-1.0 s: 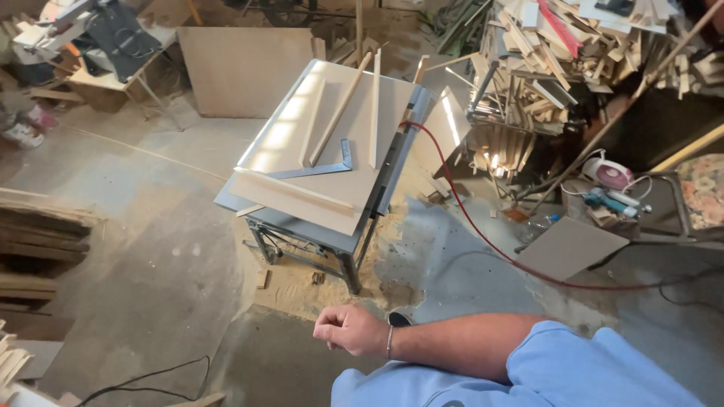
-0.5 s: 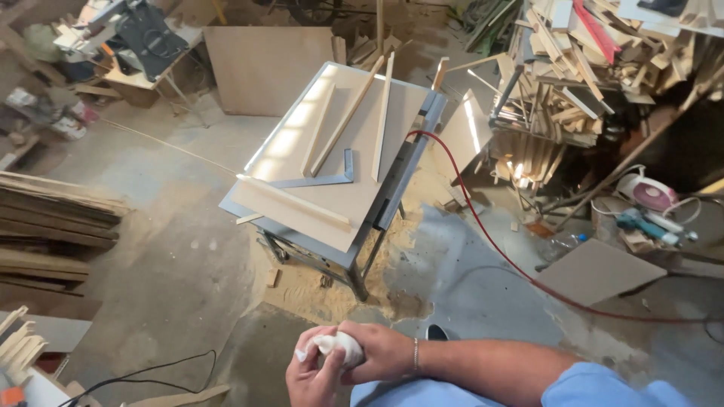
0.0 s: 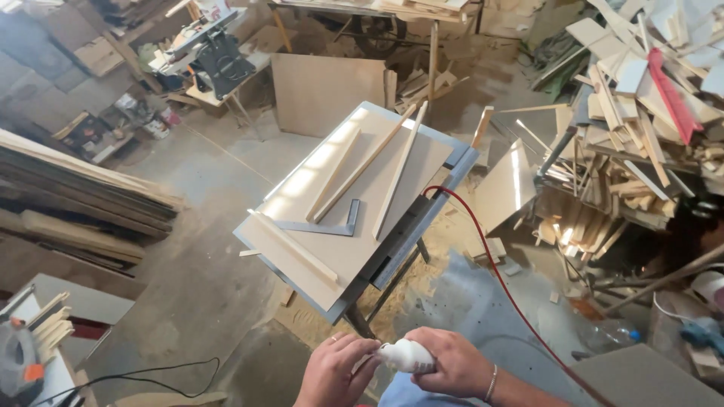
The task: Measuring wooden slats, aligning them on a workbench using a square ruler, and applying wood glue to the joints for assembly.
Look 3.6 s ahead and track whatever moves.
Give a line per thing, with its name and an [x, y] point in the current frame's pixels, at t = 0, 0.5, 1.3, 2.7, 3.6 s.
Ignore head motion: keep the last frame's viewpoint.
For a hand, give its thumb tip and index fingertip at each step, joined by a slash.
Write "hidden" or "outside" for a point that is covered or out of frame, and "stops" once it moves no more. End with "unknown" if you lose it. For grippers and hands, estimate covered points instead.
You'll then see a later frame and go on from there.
white glue bottle: [407, 355] [423, 260] [422, 176] [416, 180] [406, 157]
left hand: [379, 357]/[377, 350] [390, 259]/[381, 260] [399, 177]/[399, 179] [401, 186]/[399, 186] [414, 148]/[401, 142]
right hand: [415, 379]/[404, 348] [431, 279]/[422, 259] [435, 192]/[421, 186] [430, 195]/[411, 190] [411, 179]/[390, 170]

